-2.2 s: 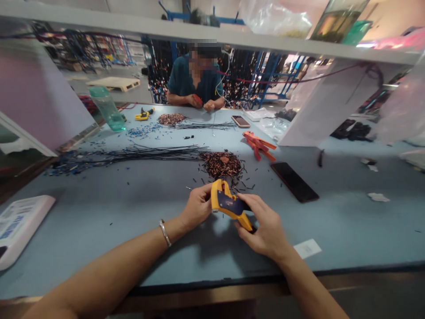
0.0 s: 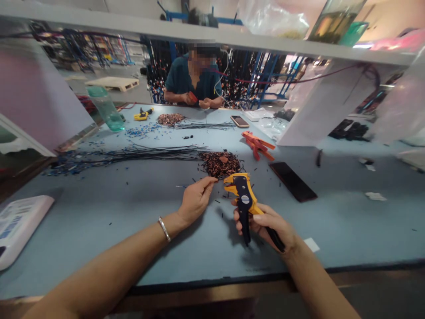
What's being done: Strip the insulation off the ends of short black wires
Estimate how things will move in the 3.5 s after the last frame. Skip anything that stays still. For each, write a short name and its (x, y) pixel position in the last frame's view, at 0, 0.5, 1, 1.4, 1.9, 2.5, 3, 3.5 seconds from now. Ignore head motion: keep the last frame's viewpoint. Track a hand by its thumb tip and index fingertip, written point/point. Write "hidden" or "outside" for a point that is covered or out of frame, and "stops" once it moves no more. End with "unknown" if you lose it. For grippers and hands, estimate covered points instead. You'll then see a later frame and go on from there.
yellow and black wire stripper: (245, 198) (247, 198) (246, 200) (245, 202) (245, 202) (248, 198) (247, 193) (231, 187)
short black wire: (211, 183) (217, 184) (220, 188) (221, 190) (221, 190) (217, 183) (222, 205) hidden
left hand: (213, 184)/(219, 183) (214, 186)/(218, 187) (218, 189)/(221, 192) (219, 190)/(221, 193) (219, 191)/(221, 194) (213, 184)/(216, 187) (221, 202)/(229, 201) (233, 202)/(236, 191)
right hand: (254, 217)/(239, 207) (256, 219)/(240, 207) (255, 224)/(237, 209) (255, 227)/(235, 211) (253, 228)/(235, 211) (256, 219)/(239, 206) (238, 210)/(247, 192) (230, 216)/(240, 185)

